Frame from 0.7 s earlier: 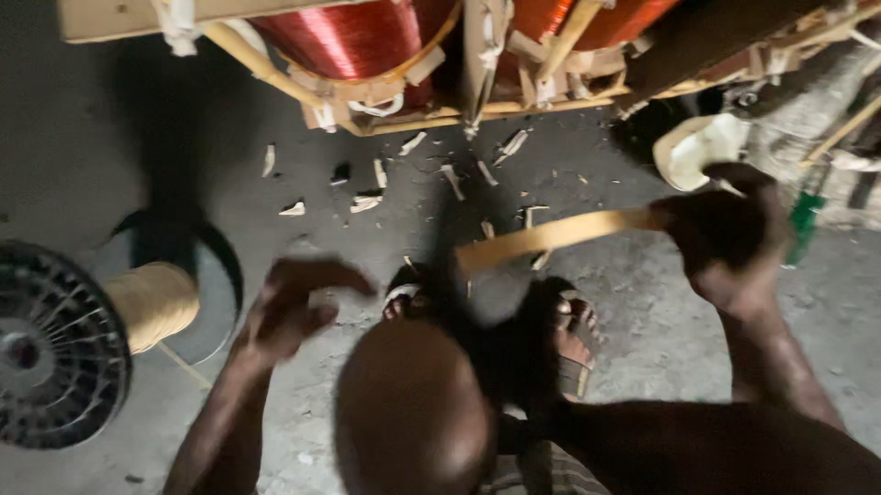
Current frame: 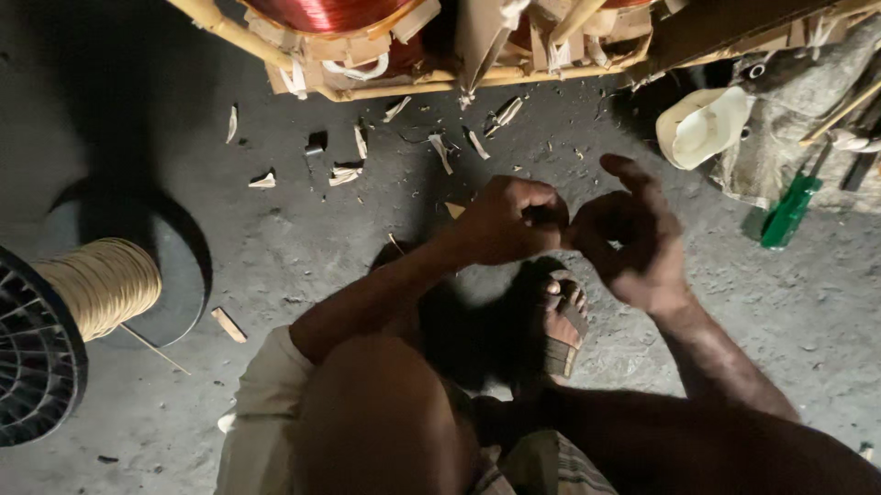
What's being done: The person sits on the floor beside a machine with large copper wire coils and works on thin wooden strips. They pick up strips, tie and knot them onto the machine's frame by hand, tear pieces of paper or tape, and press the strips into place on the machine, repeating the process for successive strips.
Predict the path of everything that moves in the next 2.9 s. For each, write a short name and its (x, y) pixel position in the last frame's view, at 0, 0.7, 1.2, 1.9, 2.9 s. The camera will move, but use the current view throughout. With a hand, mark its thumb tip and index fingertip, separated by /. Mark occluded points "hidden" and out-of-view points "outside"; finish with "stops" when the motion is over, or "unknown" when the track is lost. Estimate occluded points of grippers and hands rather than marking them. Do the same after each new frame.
tan paper strip: (562, 237) (569, 275) (570, 241) (626, 178) (644, 223)
left hand: (563, 241)/(555, 227) (571, 275)/(563, 252) (571, 245)/(570, 232) (632, 143)/(627, 134) (641, 212)/(666, 198)
right hand: (578, 235)/(613, 162) (590, 264)/(608, 201) (661, 173)/(675, 162) (667, 165)/(679, 154) (712, 190)/(727, 193)

